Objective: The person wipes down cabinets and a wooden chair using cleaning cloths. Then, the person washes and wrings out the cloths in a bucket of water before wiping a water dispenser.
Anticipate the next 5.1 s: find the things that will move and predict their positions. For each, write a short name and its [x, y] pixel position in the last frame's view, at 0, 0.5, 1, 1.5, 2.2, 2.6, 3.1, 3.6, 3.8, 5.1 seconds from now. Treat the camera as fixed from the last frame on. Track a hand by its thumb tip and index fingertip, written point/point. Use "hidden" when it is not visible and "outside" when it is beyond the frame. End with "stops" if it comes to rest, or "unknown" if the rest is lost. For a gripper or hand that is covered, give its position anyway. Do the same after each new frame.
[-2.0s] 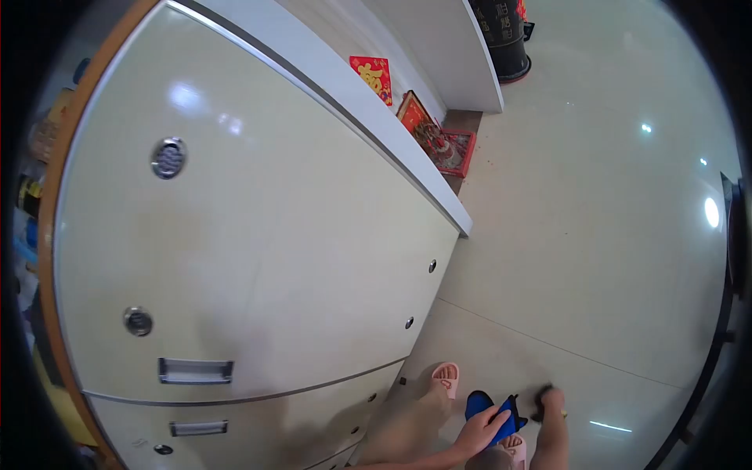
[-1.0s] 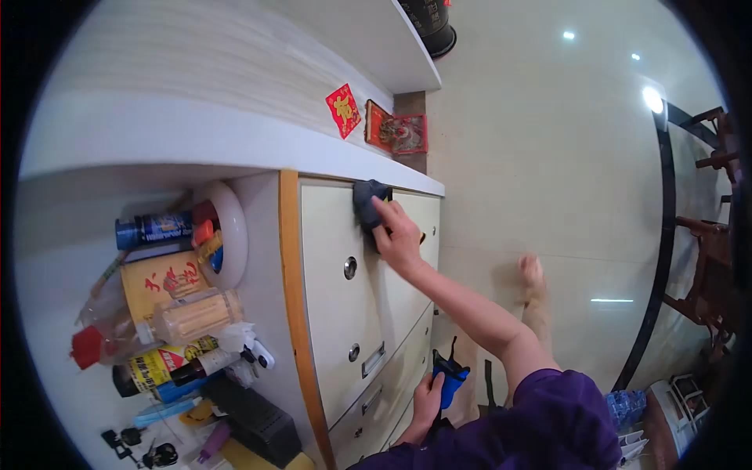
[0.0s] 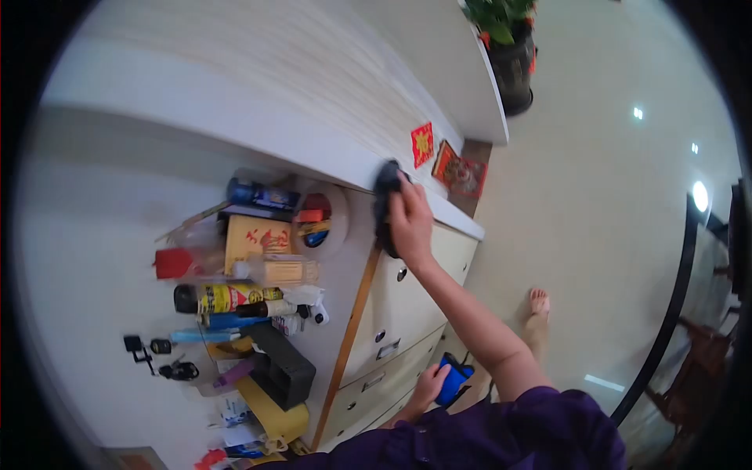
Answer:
blue cloth with black trim: [454, 381] [438, 378] [546, 276] [675, 181] [698, 166] [714, 171] hidden hidden hidden hidden
gray and yellow cloth: [389, 206] [369, 196] [641, 342] [688, 311] [689, 313] [716, 331] [673, 367] [645, 469] hidden hidden
left hand: [447, 365]/[446, 371] [427, 357]/[432, 359] [596, 253]/[594, 251] [686, 220]/[681, 217] [706, 185]/[706, 183] [723, 177]/[718, 172] unknown
right hand: [395, 194]/[395, 179] [359, 176]/[364, 170] [658, 319]/[646, 325] [702, 302]/[694, 299] [704, 314]/[691, 312] unknown

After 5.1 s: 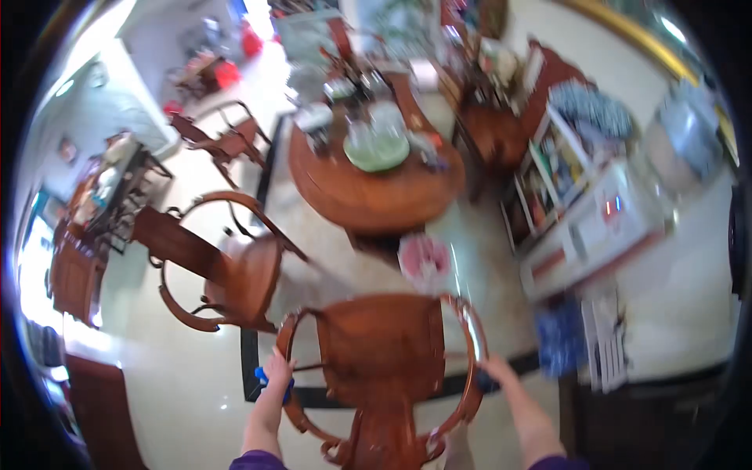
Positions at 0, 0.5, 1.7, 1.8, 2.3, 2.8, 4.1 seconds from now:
blue cloth with black trim: [266, 380] outside hidden hidden hidden hidden [373, 460]
gray and yellow cloth: [486, 381] hidden [457, 270] [452, 270] [466, 276] [480, 285] [495, 392]
trash bin with pink liner: [424, 260] [424, 260] [433, 256] [432, 259] [451, 251] [451, 240] [451, 240]
left hand: [293, 361]/[276, 352] outside unknown
right hand: [475, 361]/[479, 359] [528, 425]/[527, 429] [448, 257]/[455, 264] [447, 259]/[451, 265] [464, 266]/[467, 268] [474, 270]/[477, 277] [470, 383]/[487, 381]

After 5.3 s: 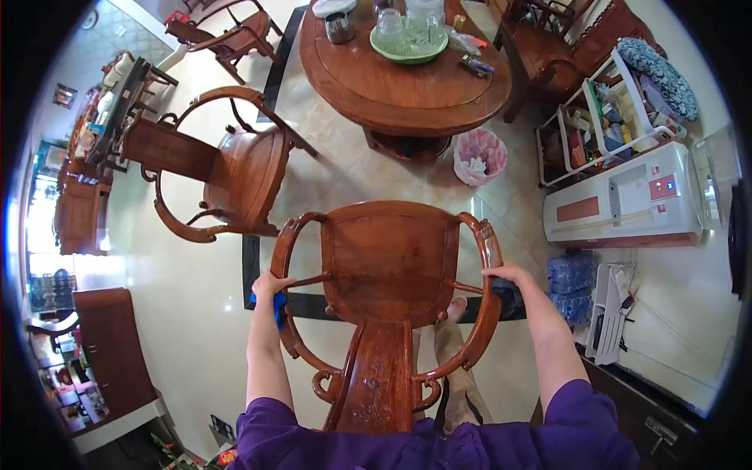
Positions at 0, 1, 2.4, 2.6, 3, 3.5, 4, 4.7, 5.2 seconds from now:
blue cloth with black trim: [277, 305] [283, 262] outside [275, 467] [191, 418] [127, 347] [112, 298] [102, 219] [103, 176]
gray and yellow cloth: [504, 291] [512, 247] outside outside [209, 416] [115, 359] [122, 270] [112, 233] [147, 223]
wooden armchair: [385, 280] [394, 241] [384, 236] stops
left hand: [291, 281]/[273, 278] [295, 234]/[281, 235] [265, 462]/[285, 452] [258, 468]/[264, 453] [189, 430]/[190, 426] [124, 344]/[125, 339] [114, 284]/[112, 275] [91, 224]/[98, 221] [102, 160]/[104, 163]
right hand: [483, 273]/[492, 274] [494, 229]/[503, 236] outside/[302, 469] [263, 458]/[255, 443] [185, 401]/[188, 399] [119, 391]/[122, 390] [112, 276]/[119, 267] [108, 220]/[114, 221] [149, 202]/[154, 206]

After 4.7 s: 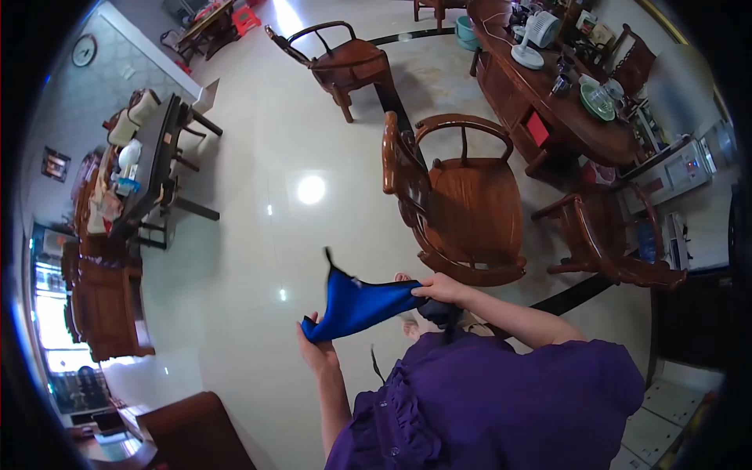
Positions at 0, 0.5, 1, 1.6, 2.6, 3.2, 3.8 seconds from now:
blue cloth with black trim: [356, 304] [290, 225] [390, 97] [442, 103] [470, 114] [453, 85] hidden
gray and yellow cloth: [439, 313] [453, 280] [437, 295] [473, 279] [485, 266] [527, 215] [533, 216]
wooden armchair: [464, 209] [464, 209] [464, 209] [464, 209] [466, 208] [478, 177] [480, 178]
left hand: [294, 326]/[308, 315] [276, 193]/[279, 200] [407, 84]/[398, 84] [472, 102]/[465, 93] [486, 120]/[476, 119] [474, 88]/[463, 90] [484, 90]/[471, 90]
right hand: [412, 295]/[413, 295] [447, 251]/[447, 256] [460, 283]/[450, 286] [495, 269]/[484, 277] [497, 254]/[497, 268] [532, 204]/[536, 219] [537, 204]/[539, 219]

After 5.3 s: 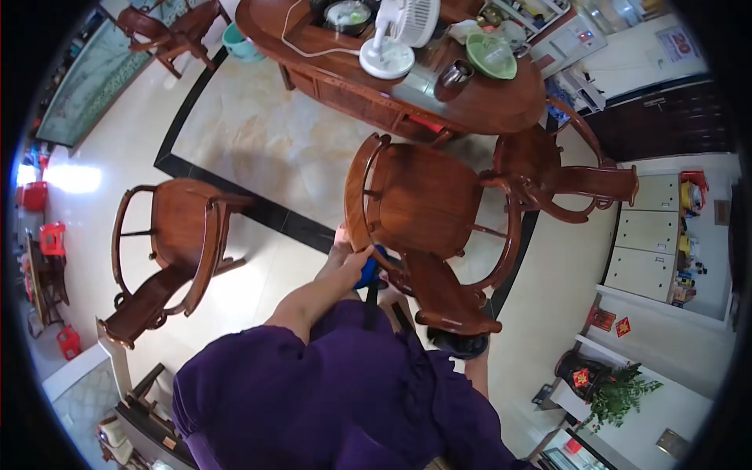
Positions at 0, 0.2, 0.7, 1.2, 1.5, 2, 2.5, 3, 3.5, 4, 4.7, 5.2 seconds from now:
blue cloth with black trim: [370, 269] [369, 268] [373, 272] [279, 308] [117, 362] [97, 285] [114, 263] [124, 270] [119, 210] [146, 146] [162, 131] [148, 116]
gray and yellow cloth: [458, 341] [468, 342] [465, 346] [367, 314] [306, 290] [226, 250] [211, 249] [206, 234] [238, 207] [277, 167] [295, 142] [281, 118]
wooden armchair: [182, 233] [182, 233] [182, 233] [182, 233] [182, 233] [182, 233] [184, 239] [193, 233] [202, 195] [235, 150] [248, 141] [245, 146]
left hand: [375, 246]/[370, 247] [374, 243]/[371, 246] [374, 247]/[370, 253] [275, 285]/[280, 287] [94, 328]/[100, 323] [86, 270]/[84, 275] [108, 239]/[103, 242] [125, 247]/[125, 250] [122, 187]/[118, 190] [155, 126]/[148, 130] [172, 109]/[166, 115] [140, 111]/[140, 113]
right hand: [482, 319]/[461, 325] [486, 321]/[465, 324] [489, 317]/[469, 322] [411, 316]/[396, 325] [327, 303]/[318, 314] [214, 227]/[216, 235] [202, 231]/[212, 238] [195, 218]/[208, 226] [229, 183]/[237, 194] [271, 140]/[279, 156] [293, 119]/[292, 135] [285, 99]/[290, 106]

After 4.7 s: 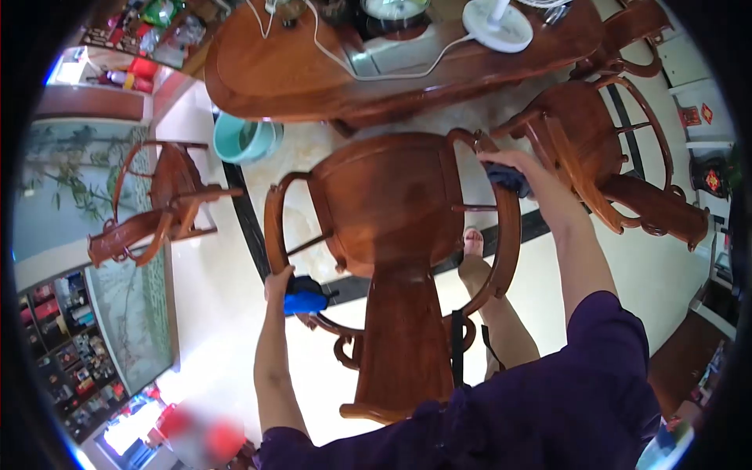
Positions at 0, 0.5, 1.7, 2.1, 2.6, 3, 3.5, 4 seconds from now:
blue cloth with black trim: [304, 297] [306, 317] [348, 378] [351, 381] [352, 375] [355, 381] stops
gray and yellow cloth: [508, 177] [487, 166] [362, 156] [358, 204] [424, 169] [443, 205] [380, 255] [375, 271]
left hand: [292, 269]/[284, 278] [289, 325]/[288, 324] [362, 416]/[352, 409] [360, 418]/[358, 412] [362, 414]/[357, 409] [360, 420]/[357, 413] stops
right hand: [479, 155]/[490, 172] [471, 142]/[473, 145] [341, 156]/[336, 143] [347, 220]/[331, 218] [436, 173]/[427, 162] [443, 230]/[436, 229] [372, 249]/[365, 240] [380, 270]/[371, 269]

